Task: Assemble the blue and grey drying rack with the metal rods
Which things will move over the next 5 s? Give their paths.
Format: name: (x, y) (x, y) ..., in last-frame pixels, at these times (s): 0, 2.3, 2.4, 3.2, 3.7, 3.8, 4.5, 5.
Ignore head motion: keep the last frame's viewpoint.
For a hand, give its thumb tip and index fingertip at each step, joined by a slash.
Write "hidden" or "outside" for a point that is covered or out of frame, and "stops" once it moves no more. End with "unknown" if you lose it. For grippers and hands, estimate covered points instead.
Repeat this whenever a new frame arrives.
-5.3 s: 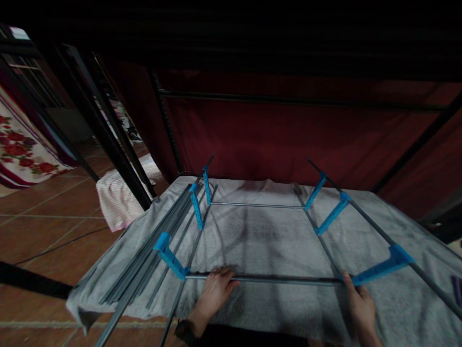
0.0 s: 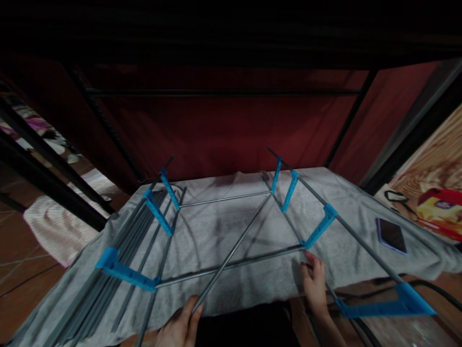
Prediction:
blue and grey drying rack frame: (235, 264) (235, 264) (234, 267) (233, 309) (240, 302) (240, 302) (240, 302) (245, 291)
grey metal rod: hidden (171, 216) (177, 219) hidden hidden hidden (219, 249) (209, 230)
right hand: (304, 263)/(306, 256) (311, 236)/(309, 233) (312, 238)/(311, 234) (332, 288)/(339, 275) (277, 262)/(275, 256) (271, 247)/(269, 242) (264, 208)/(264, 211) (279, 203)/(283, 198)

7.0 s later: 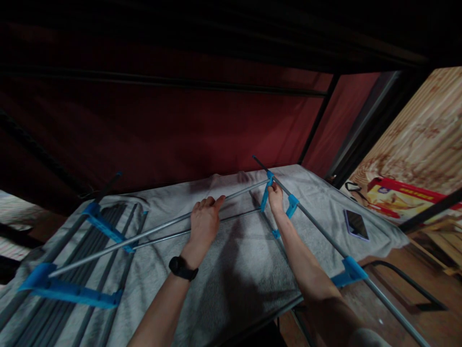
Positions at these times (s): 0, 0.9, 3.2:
blue and grey drying rack frame: (237, 320) (238, 318) (199, 309)
grey metal rod: (172, 222) (171, 201) (196, 198)
left hand: (213, 210)/(223, 196) (212, 194)/(221, 188) (104, 201)/(116, 206)
right hand: (269, 187)/(269, 178) (267, 184)/(267, 177) (100, 221)/(94, 220)

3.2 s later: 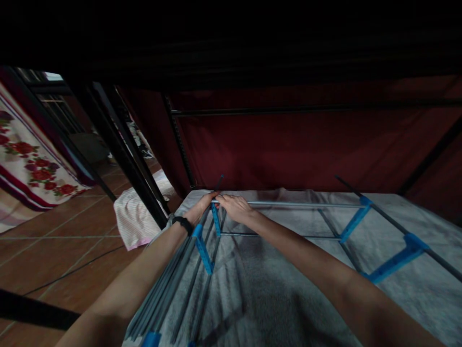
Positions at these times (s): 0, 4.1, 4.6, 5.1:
blue and grey drying rack frame: (285, 308) outside outside outside
right hand: (223, 204)/(217, 203) (280, 207)/(276, 205) (289, 213)/(283, 199) (356, 238)/(359, 222)

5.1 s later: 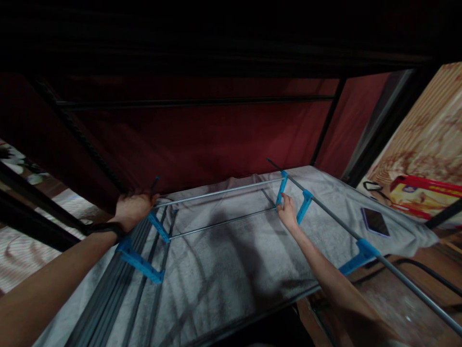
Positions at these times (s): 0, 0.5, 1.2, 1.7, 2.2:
blue and grey drying rack frame: (242, 316) (250, 315) (251, 312) (250, 318) (253, 319)
left hand: (158, 198)/(149, 198) (215, 198)/(212, 196) (210, 197)/(208, 199) (211, 198)/(209, 199) (209, 202)/(209, 200)
right hand: (279, 205)/(280, 193) (281, 196)/(285, 184) (282, 189)/(283, 178) (280, 189)/(282, 180) (275, 197)/(283, 185)

